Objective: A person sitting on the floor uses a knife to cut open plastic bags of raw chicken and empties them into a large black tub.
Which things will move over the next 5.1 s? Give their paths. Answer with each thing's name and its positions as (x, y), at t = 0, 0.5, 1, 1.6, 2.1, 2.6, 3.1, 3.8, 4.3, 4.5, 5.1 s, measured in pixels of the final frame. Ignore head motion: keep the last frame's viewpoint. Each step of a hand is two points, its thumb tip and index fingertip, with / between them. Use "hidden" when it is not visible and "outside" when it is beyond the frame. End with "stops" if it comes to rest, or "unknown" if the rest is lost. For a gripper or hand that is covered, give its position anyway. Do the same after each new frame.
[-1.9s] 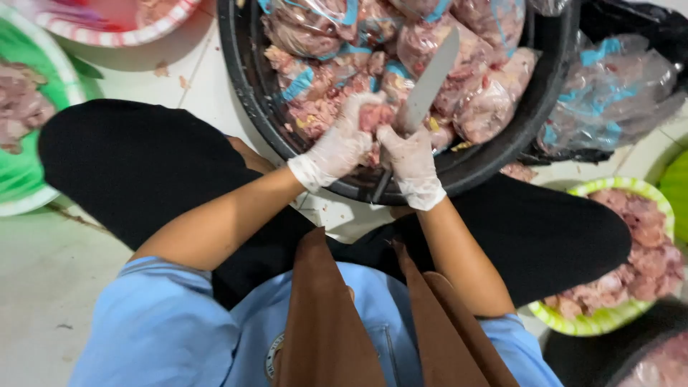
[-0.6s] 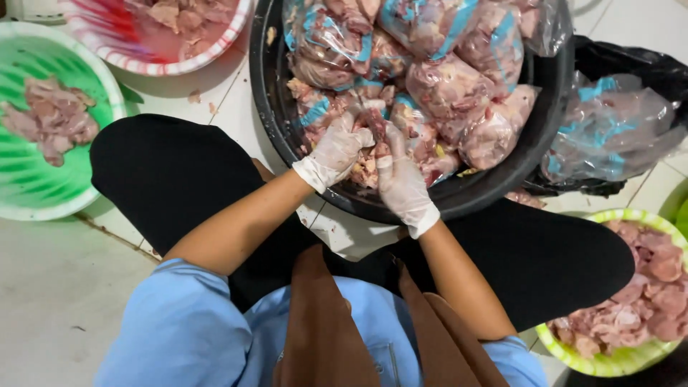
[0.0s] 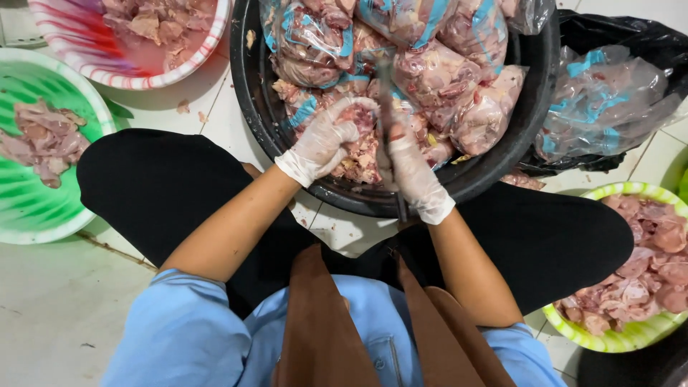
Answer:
large steel knife: (389, 124) (384, 119) (361, 128) (358, 133) (365, 121) (362, 129) (393, 123) (388, 119) (371, 137) (372, 142) (369, 126)
reddish raw chicken piece: (362, 118) (360, 122) (332, 99) (324, 98) (337, 99) (327, 105) (345, 113) (366, 128) (333, 109) (328, 110) (344, 127)
left hand: (356, 138)/(366, 97) (359, 136)/(367, 101) (339, 123)/(349, 77) (334, 120)/(346, 81) (338, 113)/(343, 69) (337, 123)/(344, 85) (343, 128)/(355, 79) (362, 144)/(373, 106) (332, 122)/(353, 91) (326, 125)/(352, 100) (347, 108)/(350, 80)
right hand: (390, 125)/(379, 134) (391, 124)/(385, 111) (377, 158)/(377, 137) (376, 154)/(369, 144) (381, 147)/(375, 137) (373, 158)/(379, 139) (404, 128)/(388, 149) (392, 128)/(382, 133) (393, 156)/(387, 149) (394, 168)/(391, 152) (382, 157)/(388, 133)

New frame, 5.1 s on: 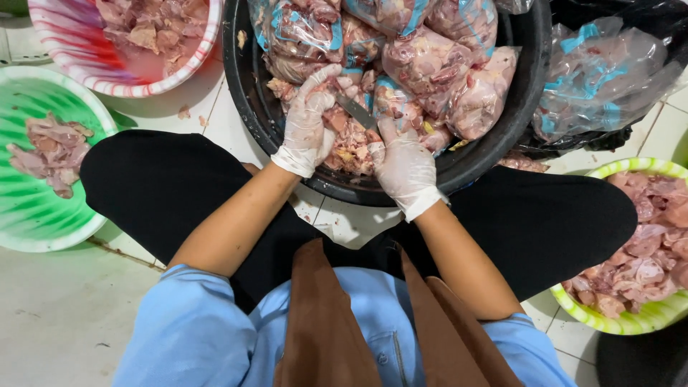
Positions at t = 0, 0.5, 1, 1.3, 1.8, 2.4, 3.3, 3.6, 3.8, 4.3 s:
large steel knife: (361, 115) (384, 113) (363, 109) (421, 92) (397, 106) (352, 118) (350, 105) (354, 102) (397, 87) (414, 85)
reddish raw chicken piece: (335, 116) (337, 96) (358, 129) (361, 121) (357, 130) (337, 126) (342, 127) (336, 122) (307, 117) hidden
left hand: (336, 96)/(338, 69) (335, 105)/(340, 69) (371, 143)/(369, 118) (357, 137)/(366, 103) (352, 126)/(356, 104) (326, 112)/(344, 121) (346, 138)/(342, 122) (338, 129)/(332, 121) (316, 111)/(308, 122) unknown
right hand: (376, 144)/(381, 120) (391, 118)/(369, 129) (372, 125)/(370, 116) (421, 93)/(395, 116) (404, 105)/(384, 124) (359, 125)/(352, 127) (356, 116)/(354, 113) (369, 111)/(364, 118) (397, 93)/(389, 110) (415, 90)/(424, 80)

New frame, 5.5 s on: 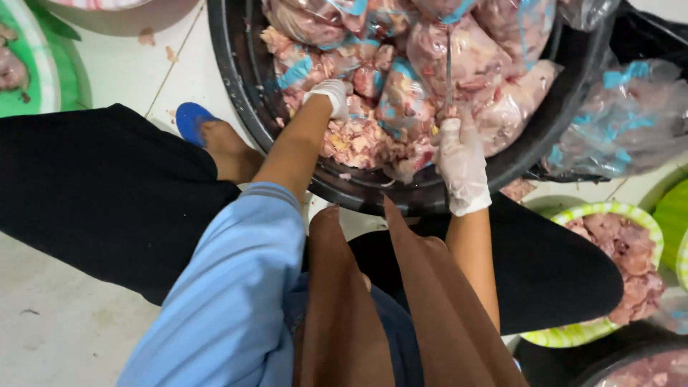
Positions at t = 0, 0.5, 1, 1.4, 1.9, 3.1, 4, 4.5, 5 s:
large steel knife: (448, 99) (499, 115) (485, 127) (474, 136) (403, 145) (405, 127) (383, 139) (448, 113) (460, 108)
pale raw chicken piece: hidden hidden hidden hidden (390, 149) (371, 118) (357, 123) (284, 80) hidden
left hand: (355, 124)/(350, 100) (368, 161)/(368, 133) (361, 162)/(338, 147) (347, 157)/(354, 141) (400, 132)/(402, 132) (370, 97)/(381, 90) (360, 154)/(368, 123) (293, 68)/(306, 77) (291, 38)/(298, 26)
right hand: (452, 118)/(454, 110) (502, 128)/(507, 119) (501, 148)/(507, 135) (478, 149)/(478, 138) (381, 160)/(397, 116) (372, 130)/(385, 112) (394, 157)/(379, 86) (461, 116)/(430, 131) (469, 117)/(489, 101)

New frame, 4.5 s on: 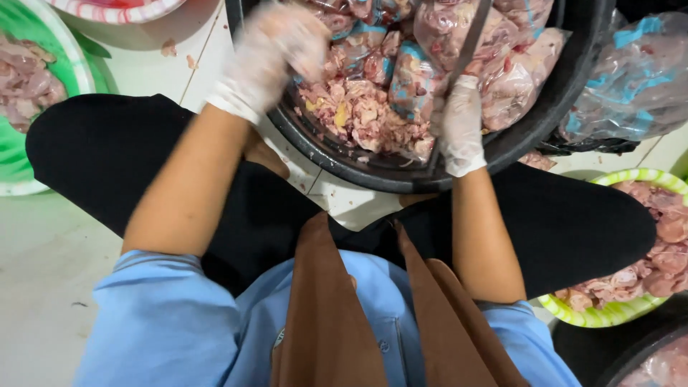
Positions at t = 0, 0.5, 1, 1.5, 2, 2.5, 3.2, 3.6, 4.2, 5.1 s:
large steel knife: (460, 70) (471, 68) (497, 72) (479, 76) hidden hidden (486, 88) (462, 81) (483, 86) (460, 86)
pink raw chicken piece: hidden hidden hidden hidden hidden (362, 119) (447, 86) (414, 86) (402, 70) (411, 94)
left hand: (313, 30)/(326, 39) (305, 21)/(311, 8) (329, 107)/(334, 94) (347, 99)/(339, 87) (382, 148)/(381, 144) (381, 105)/(371, 96) (352, 105)/(377, 93) (409, 111)/(393, 65) (385, 80)/(387, 81) (347, 115)/(336, 74)
right hand: (472, 71)/(443, 91) (481, 73)/(499, 60) (507, 72)/(510, 61) (489, 82)/(492, 68) (487, 91)/(497, 71) (474, 89)/(456, 71) (463, 77)/(465, 80) (434, 83)/(433, 73) (488, 67)/(453, 69) (424, 100)/(426, 95)

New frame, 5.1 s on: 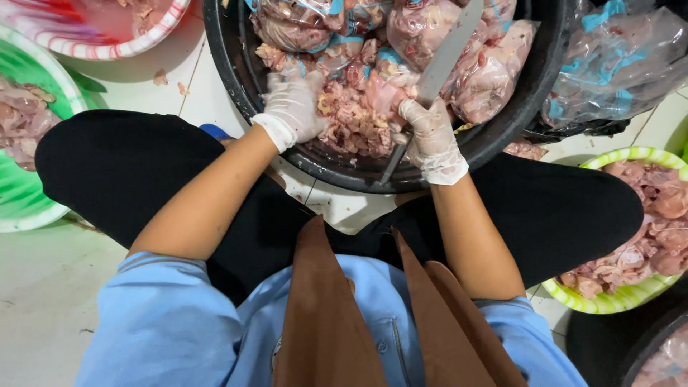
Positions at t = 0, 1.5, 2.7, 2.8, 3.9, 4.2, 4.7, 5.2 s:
large steel knife: (430, 86) (443, 77) (397, 95) (402, 94) (445, 86) (455, 89) (437, 99) (425, 87)
pink raw chicken piece: (385, 98) (423, 77) (366, 98) (372, 99) hidden hidden hidden hidden
raw chicken piece with skin: hidden hidden hidden hidden hidden hidden (372, 127) (379, 106)
left hand: (329, 124)/(314, 87) (341, 124)/(349, 112) (361, 74)/(348, 80) (368, 72)/(361, 81) (349, 148)/(354, 136) (355, 152)/(346, 141) (354, 138)/(381, 128) (373, 94)/(376, 87)
right hand: (397, 102)/(399, 98) (417, 82)/(415, 74) (372, 113)/(373, 88) (369, 107)/(387, 117) (424, 81)/(424, 65) (436, 86)/(431, 80) (426, 109)/(419, 107) (397, 104)/(401, 112)

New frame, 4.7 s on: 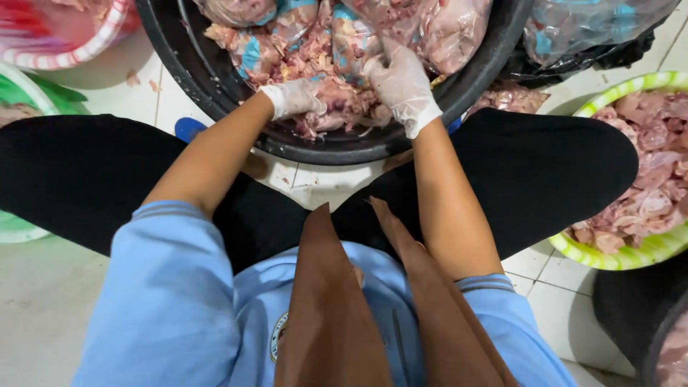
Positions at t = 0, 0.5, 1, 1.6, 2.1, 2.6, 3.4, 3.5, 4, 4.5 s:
large steel knife: (385, 52) (363, 39) (371, 47) (351, 38) (366, 32) (333, 29) (367, 32) (372, 30) (354, 26) (286, 50)
raw chicken piece with skin: (335, 97) (321, 70) (323, 63) (302, 55) (309, 55) (292, 53) (314, 63) (322, 62) (309, 70) (278, 74)
left hand: (317, 111)/(346, 96) (314, 57)/(320, 50) (323, 76)/(316, 71) (279, 35)/(290, 36) (301, 89)/(306, 46) (280, 81)/(294, 45) (275, 41)/(273, 40) (278, 35)/(284, 29) (292, 78)/(313, 52) (275, 61)/(266, 53)
right hand: (376, 66)/(367, 65) (338, 64)/(342, 72) (350, 47)/(353, 58) (337, 53)/(336, 28) (339, 40)/(347, 56) (333, 19)/(319, 54) (340, 53)/(359, 59) (345, 47)/(363, 54) (334, 34)/(328, 42) (293, 73)/(300, 40)

